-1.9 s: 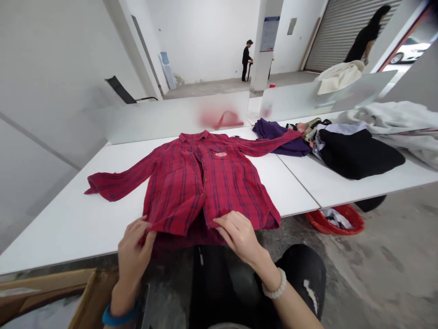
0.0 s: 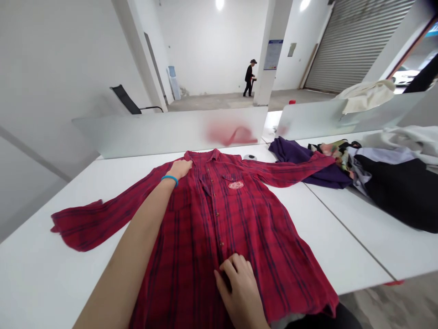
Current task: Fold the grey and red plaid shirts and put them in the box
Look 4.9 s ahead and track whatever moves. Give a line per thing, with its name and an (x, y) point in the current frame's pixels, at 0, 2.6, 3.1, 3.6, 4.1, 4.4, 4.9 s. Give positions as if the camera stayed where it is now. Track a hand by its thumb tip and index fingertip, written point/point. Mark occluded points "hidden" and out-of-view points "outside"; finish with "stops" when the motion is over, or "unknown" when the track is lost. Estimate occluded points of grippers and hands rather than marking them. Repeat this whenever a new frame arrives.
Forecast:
red plaid shirt: (216, 224) (212, 221) (213, 218) (221, 234) (219, 227) (220, 229) (214, 228)
left hand: (195, 169)/(192, 165) (99, 219)/(87, 219) outside outside/(112, 300) (160, 239)/(158, 221) (159, 236)/(157, 219) (152, 237)/(153, 223)
right hand: (221, 268)/(221, 277) (227, 267)/(224, 280) (226, 268)/(226, 283) (227, 271)/(221, 263) (229, 284)/(211, 269) (244, 292)/(228, 285) (298, 236)/(290, 220)

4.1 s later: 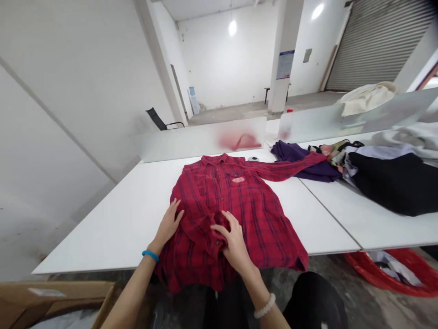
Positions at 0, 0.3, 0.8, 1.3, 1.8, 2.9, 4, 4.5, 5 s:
left hand: (182, 210)/(180, 200) (181, 210)/(180, 200) (177, 211)/(177, 204) (177, 211)/(178, 204) (177, 210)/(177, 204) (178, 210)/(179, 203) (186, 214)/(187, 206) stops
right hand: (226, 238)/(213, 226) (234, 239)/(223, 233) (281, 212)/(276, 201) (292, 165)/(296, 161) (304, 152)/(302, 140) unknown

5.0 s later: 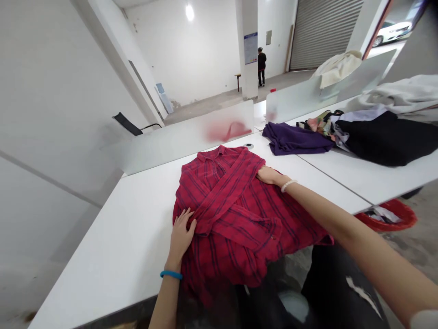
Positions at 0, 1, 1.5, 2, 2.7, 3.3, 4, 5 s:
red plaid shirt: (233, 208) (232, 207) (249, 244) (236, 226) (228, 192) (241, 206) (244, 205) (221, 215)
left hand: (195, 220)/(195, 213) (184, 306)/(178, 301) outside (174, 256)/(181, 251) (205, 206)/(195, 201) (208, 236)/(197, 225) (257, 201)/(250, 190) (168, 249)/(180, 235)
right hand: (252, 174)/(250, 172) (313, 245)/(305, 238) (380, 268)/(354, 247) unknown

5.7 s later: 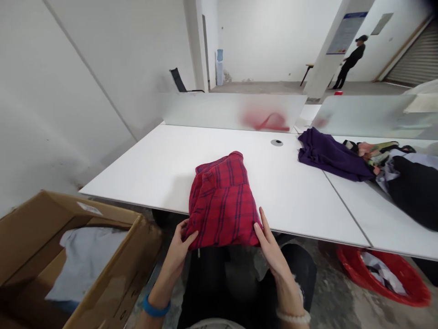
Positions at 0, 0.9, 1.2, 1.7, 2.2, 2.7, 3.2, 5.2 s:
red plaid shirt: (221, 203) (111, 210) (60, 244) (108, 243) (108, 243) hidden hidden hidden
purple garment: (331, 155) (331, 155) (331, 155) (331, 155) (331, 155) (331, 155) (328, 148) (239, 215)
right hand: (254, 222)/(261, 207) (45, 141)/(29, 136) (8, 211)/outside (125, 213)/(126, 212) (326, 209)/(321, 209) (362, 189)/(360, 192) (333, 156)/(335, 158) (282, 210)/(269, 216)

